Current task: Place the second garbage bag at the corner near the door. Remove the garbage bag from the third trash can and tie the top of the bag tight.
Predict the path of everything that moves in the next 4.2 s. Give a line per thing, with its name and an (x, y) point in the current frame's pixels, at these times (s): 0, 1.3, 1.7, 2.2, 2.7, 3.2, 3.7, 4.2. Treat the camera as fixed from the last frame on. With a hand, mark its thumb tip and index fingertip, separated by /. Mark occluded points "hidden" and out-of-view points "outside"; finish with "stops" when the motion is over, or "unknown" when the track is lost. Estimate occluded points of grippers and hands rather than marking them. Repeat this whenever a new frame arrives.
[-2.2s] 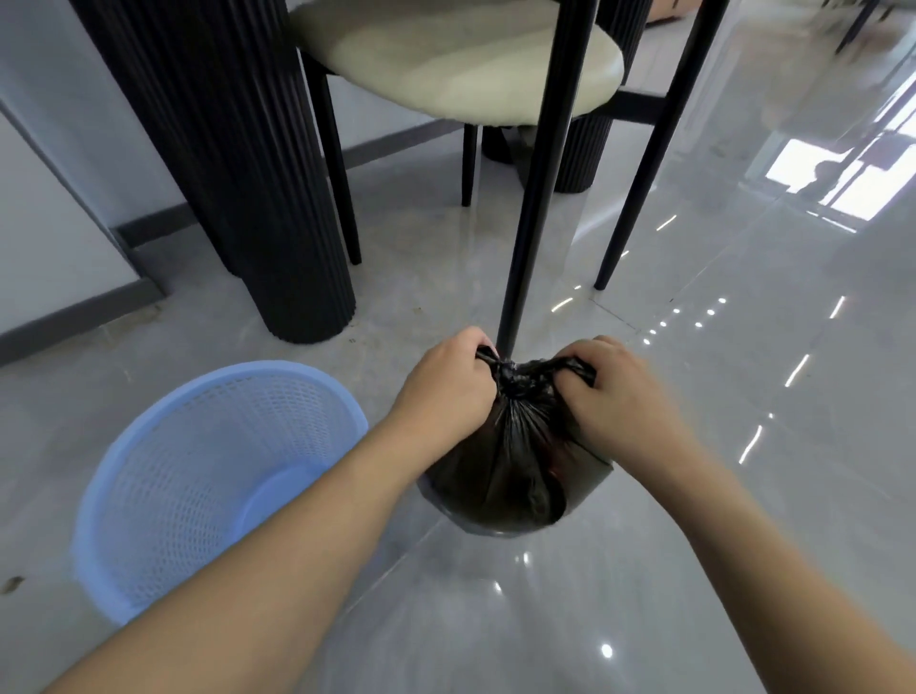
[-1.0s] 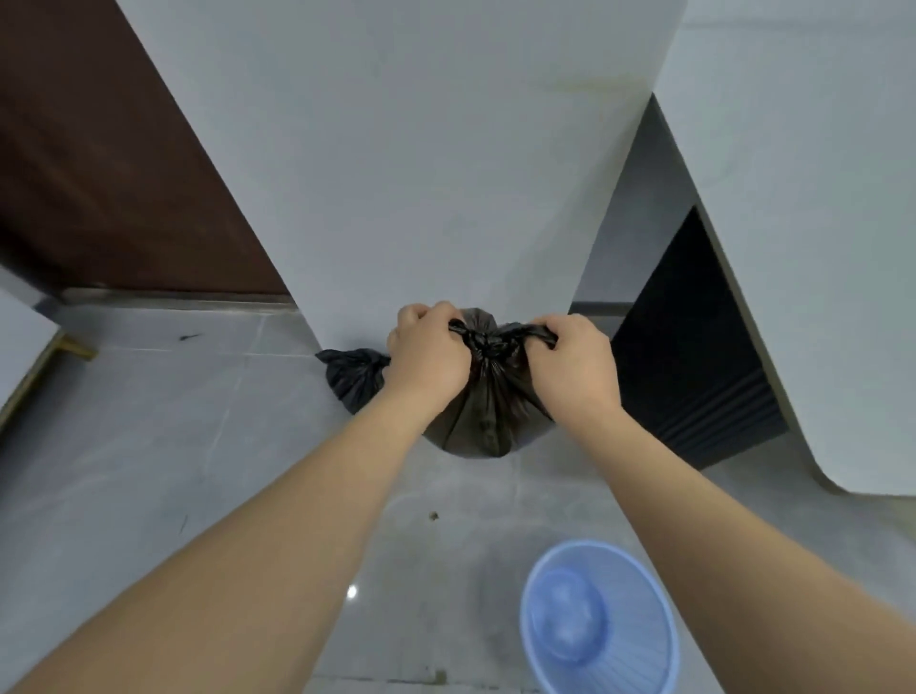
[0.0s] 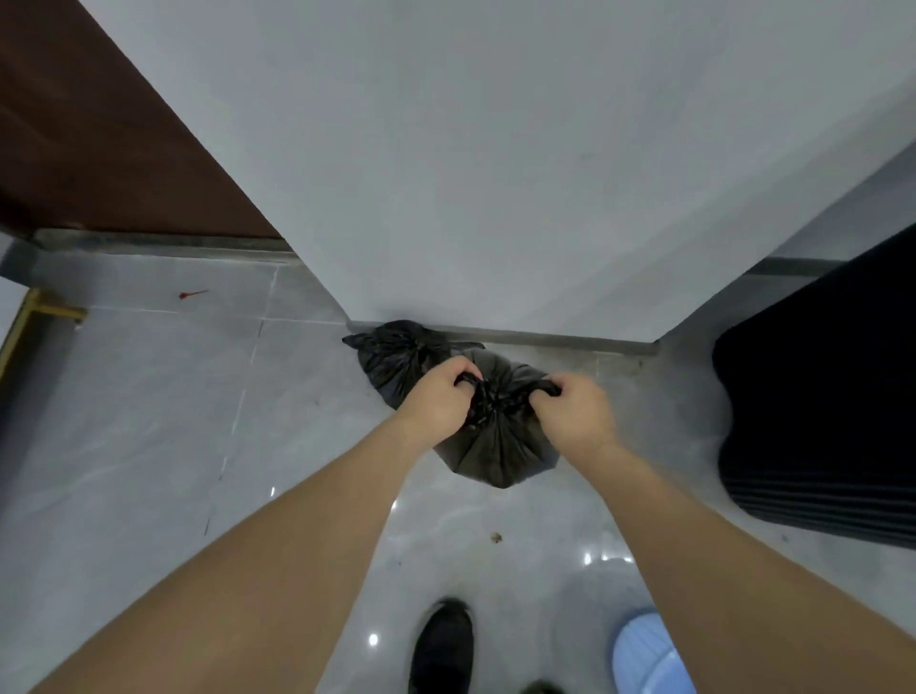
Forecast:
knotted black garbage bag: (497, 422) (500, 400) (500, 400) (500, 400) (500, 400) hidden hidden hidden
left hand: (464, 381)/(482, 384) (479, 133)/(474, 100) unknown
right hand: (541, 396)/(535, 408) (693, 167)/(691, 140) unknown

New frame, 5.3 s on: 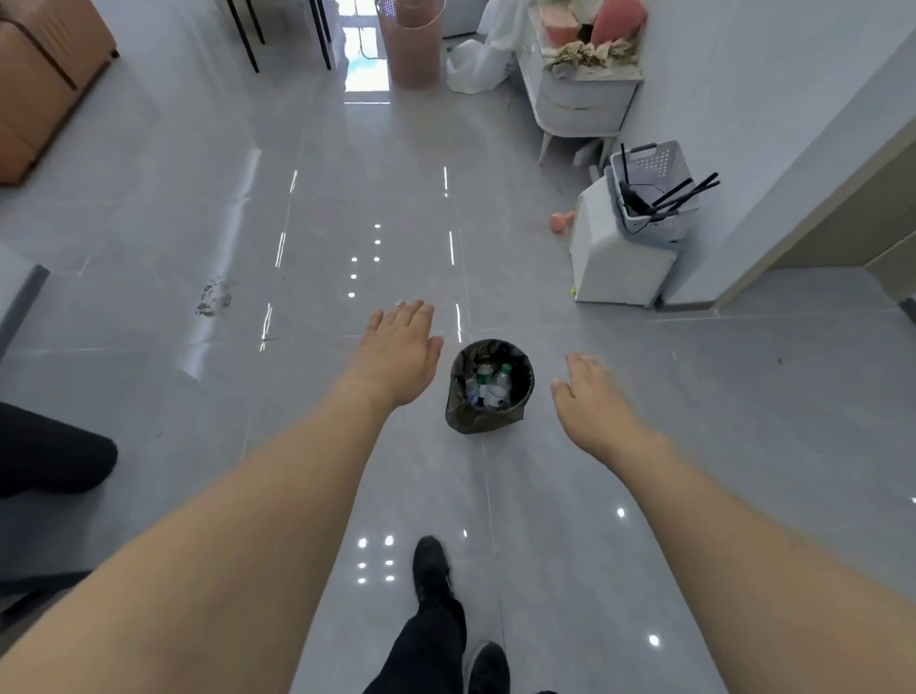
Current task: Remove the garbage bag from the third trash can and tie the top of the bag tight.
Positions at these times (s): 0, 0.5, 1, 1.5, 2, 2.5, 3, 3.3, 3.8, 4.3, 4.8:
left hand: (435, 335)/(425, 304) (453, 369)/(442, 358) (447, 388)/(444, 391) (450, 402)/(457, 405) (446, 395)/(456, 393) (447, 376)/(455, 377) (442, 374)/(450, 373) (446, 369)/(448, 376) (460, 378)/(461, 376) stops
right hand: (559, 381)/(567, 367) (553, 387)/(548, 392) (529, 399)/(524, 401) (523, 411)/(518, 412) (520, 408)/(520, 411) (535, 384)/(532, 386) (538, 371)/(531, 368) (540, 372)/(543, 373) (521, 379)/(528, 387) (533, 370)/(531, 375) (525, 363)/(520, 364)

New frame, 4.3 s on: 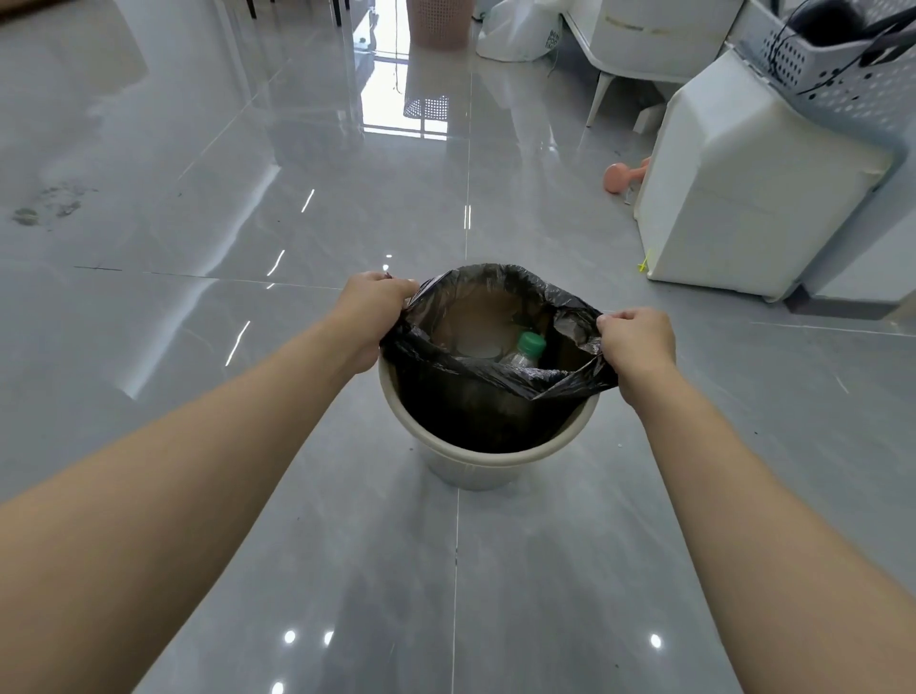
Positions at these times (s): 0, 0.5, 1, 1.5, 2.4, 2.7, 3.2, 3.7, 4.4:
black garbage bag with plastic bottles: (490, 356) (488, 357) (501, 351) (506, 371) (445, 216) (137, 222) (219, 464) (241, 470) (245, 452)
left hand: (418, 290)/(414, 298) (418, 297)/(419, 297) (386, 277)/(397, 282) (386, 390)/(370, 375) outside outside (88, 452)/(101, 461) (201, 494)/(191, 400) (176, 368)/(186, 365)
right hand: (603, 323)/(596, 339) (591, 287)/(576, 289) (594, 284)/(609, 318) (570, 386)/(643, 387) (651, 21)/(661, 51) (251, 99)/(268, 132) (305, 398)/(309, 412) (273, 439)/(317, 446) (291, 376)/(334, 391)

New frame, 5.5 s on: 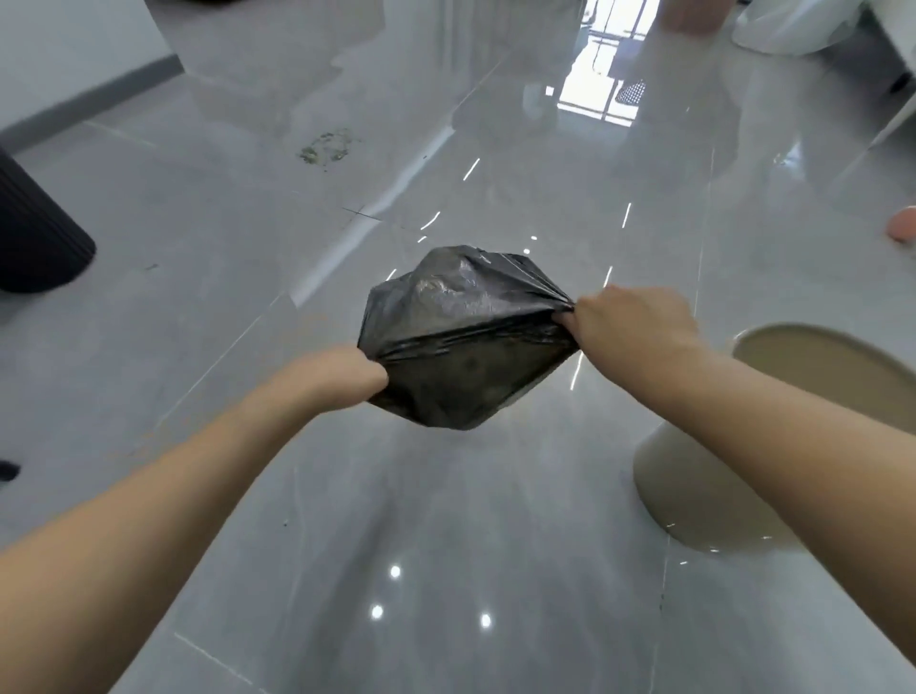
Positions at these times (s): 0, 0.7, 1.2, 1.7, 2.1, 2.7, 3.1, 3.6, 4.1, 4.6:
black garbage bag with plastic bottles: (461, 339) (537, 421) (553, 486) (554, 487) (549, 493) (515, 494) (510, 489) (492, 482) (491, 503) (499, 499)
left hand: (375, 380)/(364, 389) (454, 440)/(477, 431) (494, 439)/(471, 466) (517, 469)/(492, 479) (501, 441)/(482, 450) (499, 376)/(506, 386) (495, 389)/(501, 401) (493, 381)/(501, 395) (509, 468)/(504, 436) (492, 445)/(490, 445)
right hand: (602, 315)/(569, 322) (616, 372)/(634, 403) (628, 374)/(612, 366) (565, 405)/(551, 389) (526, 433)/(502, 420) (478, 484)/(475, 475) (512, 469)/(515, 466) (539, 443)/(533, 441) (526, 442)/(526, 451) (519, 456)/(547, 463)

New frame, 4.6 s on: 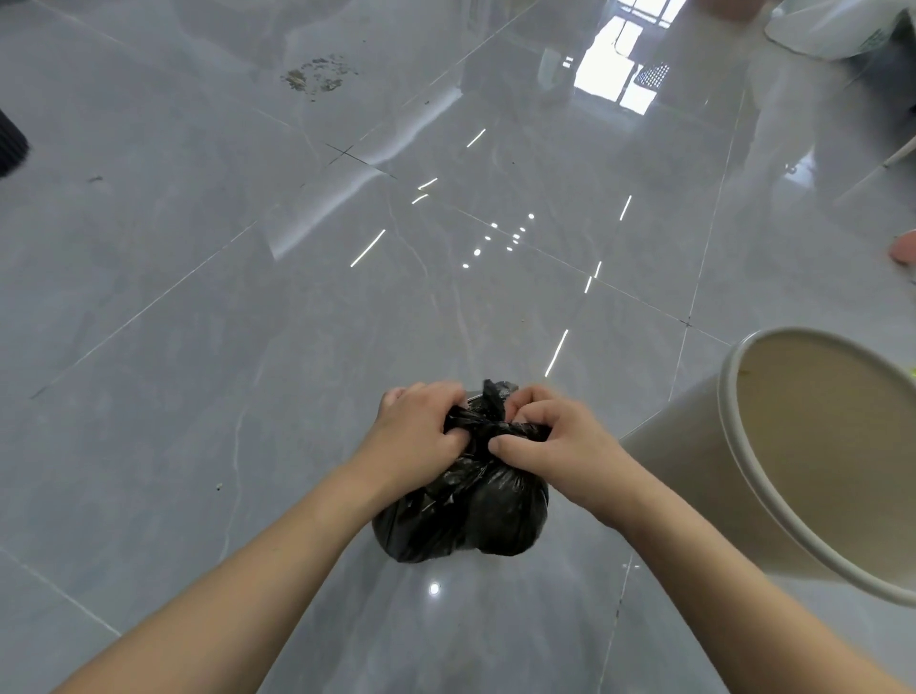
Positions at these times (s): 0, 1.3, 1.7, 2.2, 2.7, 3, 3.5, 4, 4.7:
black garbage bag with plastic bottles: (462, 489) (458, 478) (491, 449) (488, 440) (470, 480) (478, 481) (500, 468) (494, 482) (490, 495)
left hand: (462, 426)/(459, 426) (371, 481)/(350, 513) (464, 492)/(440, 499) (451, 471)/(426, 484) (428, 437)/(403, 457) (460, 392)/(460, 405) (484, 380)/(496, 403) (495, 443)/(494, 418) (465, 415)/(466, 418)
right hand: (492, 442)/(524, 454) (504, 442)/(531, 465) (505, 436)/(479, 432) (487, 475)/(465, 422) (441, 494)/(468, 506) (517, 470)/(522, 468) (550, 432)/(549, 451) (538, 436)/(532, 433) (519, 475)/(492, 429)

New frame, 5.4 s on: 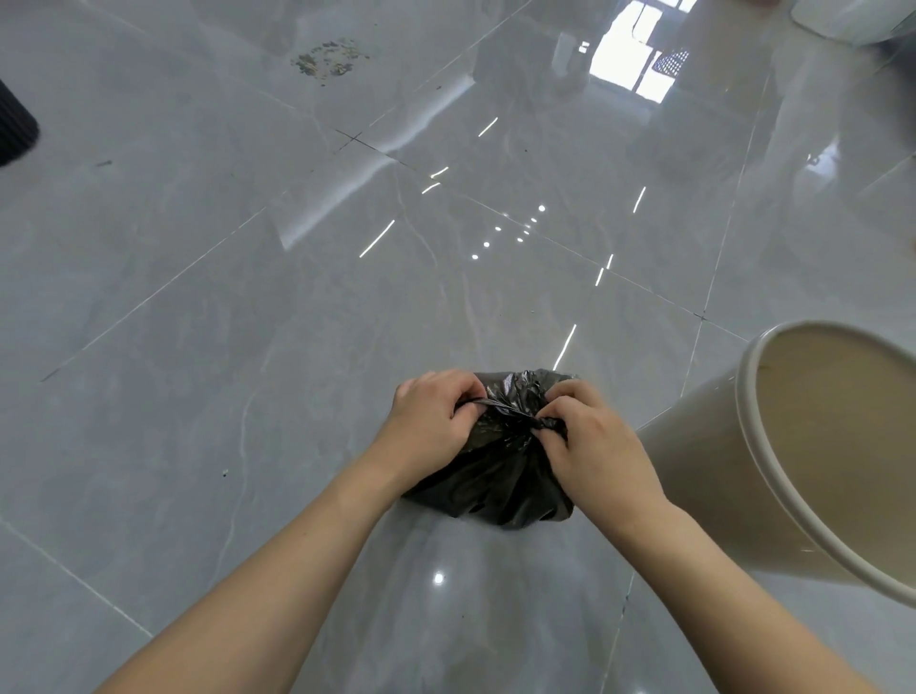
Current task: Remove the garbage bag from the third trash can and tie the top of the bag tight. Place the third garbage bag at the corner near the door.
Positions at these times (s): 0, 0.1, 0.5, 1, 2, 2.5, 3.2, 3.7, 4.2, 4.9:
black garbage bag with plastic bottles: (495, 455) (497, 462) (485, 482) (487, 464) (490, 464) (496, 460) outside hidden hidden hidden
left hand: (483, 400)/(486, 402) (481, 396)/(486, 399) (473, 396)/(483, 398) (470, 396)/(477, 400) (445, 457)/(427, 478) (446, 427)/(435, 447) unknown
right hand: (537, 423)/(537, 421) (531, 426)/(529, 418) (536, 460)/(509, 424) (528, 389)/(516, 421) (583, 421)/(539, 420) (546, 436)/(529, 433) outside unknown

